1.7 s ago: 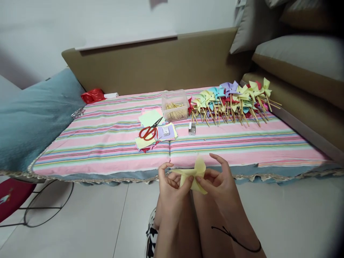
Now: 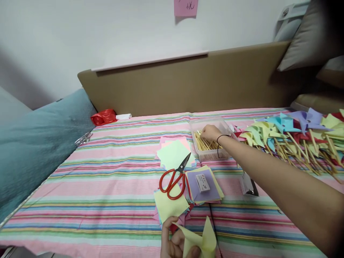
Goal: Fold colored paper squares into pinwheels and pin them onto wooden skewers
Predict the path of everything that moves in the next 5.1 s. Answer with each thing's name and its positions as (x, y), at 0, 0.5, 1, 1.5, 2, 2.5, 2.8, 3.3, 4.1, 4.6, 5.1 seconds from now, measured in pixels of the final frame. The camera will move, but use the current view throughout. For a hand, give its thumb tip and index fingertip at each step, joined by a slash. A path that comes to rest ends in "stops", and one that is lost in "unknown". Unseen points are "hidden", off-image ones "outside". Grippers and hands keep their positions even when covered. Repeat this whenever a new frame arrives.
right hand: (200, 135)/(202, 135) (230, 105)/(229, 108) unknown

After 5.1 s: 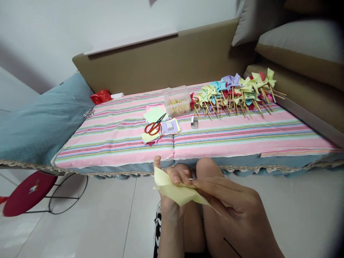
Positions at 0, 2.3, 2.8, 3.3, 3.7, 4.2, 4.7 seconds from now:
yellow paper pinwheel: (180, 191) (210, 86) stops
wooden skewer: (189, 186) hidden hidden hidden hidden (200, 96) (200, 96)
small white printed box: (169, 125) (169, 125) (169, 125) (169, 125) (167, 125) (165, 124) (153, 124)

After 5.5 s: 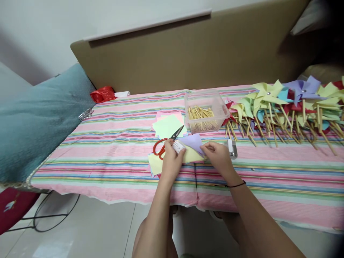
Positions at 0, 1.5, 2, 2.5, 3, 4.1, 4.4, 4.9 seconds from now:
purple pinwheel paper: (192, 143) (194, 150) (199, 149) (202, 149) (201, 150) (206, 155) (206, 159) (208, 159)
left hand: (184, 148)/(175, 141) (196, 148)/(188, 140) (199, 147)/(193, 142) (203, 147)/(196, 141) (203, 149)/(192, 141) (196, 146)/(194, 144) (199, 150)/(196, 143) (199, 147)/(204, 151)
right hand: (202, 146)/(202, 150) (207, 155)/(204, 153) (207, 147)/(207, 151) (206, 148)/(213, 141) (205, 148)/(214, 138) (205, 152)/(210, 138) (203, 156)/(207, 140) (204, 155)/(208, 140)

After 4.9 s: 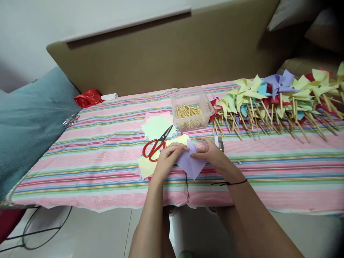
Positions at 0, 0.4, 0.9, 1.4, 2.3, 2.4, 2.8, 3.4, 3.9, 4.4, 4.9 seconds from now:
purple pinwheel paper: (191, 159) (192, 159) (190, 159) (191, 159) (191, 159) (191, 159) (192, 159) (194, 146) (195, 145) (194, 146) (193, 147)
left hand: (184, 148)/(190, 151) (189, 152)/(186, 149) (190, 152)/(185, 151) (191, 153)/(186, 150) (191, 152)/(187, 150) (192, 153)/(187, 150) (192, 153)/(187, 149) (184, 145)/(178, 142) (189, 146)/(192, 144) (192, 147)/(182, 145) (192, 147)/(178, 142)
right hand: (190, 155)/(195, 139) (190, 155)/(194, 139) (190, 155)/(194, 139) (189, 154)/(194, 139) (190, 154)/(195, 139) (190, 154)/(195, 139) (190, 154)/(196, 139) (198, 141)/(206, 134) (196, 141)/(207, 133) (195, 142)/(205, 132) (193, 144)/(203, 134)

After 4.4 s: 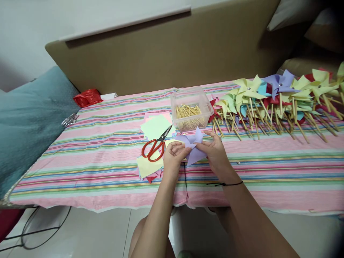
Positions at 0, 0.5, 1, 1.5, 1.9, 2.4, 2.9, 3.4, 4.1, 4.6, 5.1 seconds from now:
purple pinwheel paper: (193, 146) (192, 148) (190, 149) (190, 150) (190, 150) (187, 151) (170, 143) (176, 143) (181, 144) (182, 144) (184, 145)
left hand: (191, 148)/(181, 145) (191, 148)/(177, 143) (190, 147)/(176, 144) (190, 147)/(176, 143) (189, 148)/(173, 144) (186, 148)/(171, 144) (168, 142)/(162, 142) (177, 144)/(161, 142) (180, 145)/(164, 146) (181, 145)/(165, 145) (185, 146)/(168, 143)
right hand: (194, 143)/(204, 132) (192, 144)/(202, 134) (191, 145)/(201, 134) (191, 146)/(200, 134) (190, 146)/(199, 134) (190, 145)/(197, 132) (183, 153)/(177, 145) (185, 147)/(185, 149) (184, 146)/(196, 138) (185, 146)/(197, 132) (187, 146)/(198, 132)

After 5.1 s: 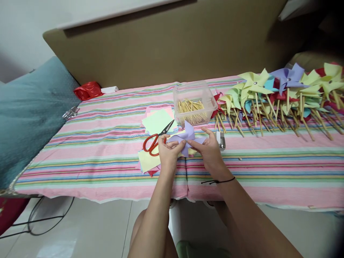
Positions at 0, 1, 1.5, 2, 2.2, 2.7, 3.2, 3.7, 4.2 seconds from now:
purple pinwheel paper: (185, 139) (186, 139) (188, 146) (188, 149) (188, 146) (186, 142) (189, 139) (190, 142) (194, 143)
small metal thumbtack: (240, 158) (240, 158) (240, 158) (240, 158) (240, 158) (240, 158) (240, 157) (229, 143) (200, 147)
left hand: (187, 140)/(169, 137) (188, 140)/(171, 136) (188, 147)/(176, 136) (187, 150)/(174, 138) (187, 147)/(172, 138) (185, 143)/(169, 137) (189, 141)/(172, 136) (189, 142)/(172, 138) (194, 145)/(176, 140)
right hand: (189, 140)/(201, 127) (188, 141)/(201, 128) (189, 148)/(197, 131) (189, 151)/(196, 132) (188, 147)/(199, 127) (203, 137)/(208, 127) (239, 159)/(238, 154) (228, 144)/(231, 142) (201, 149)/(201, 147)

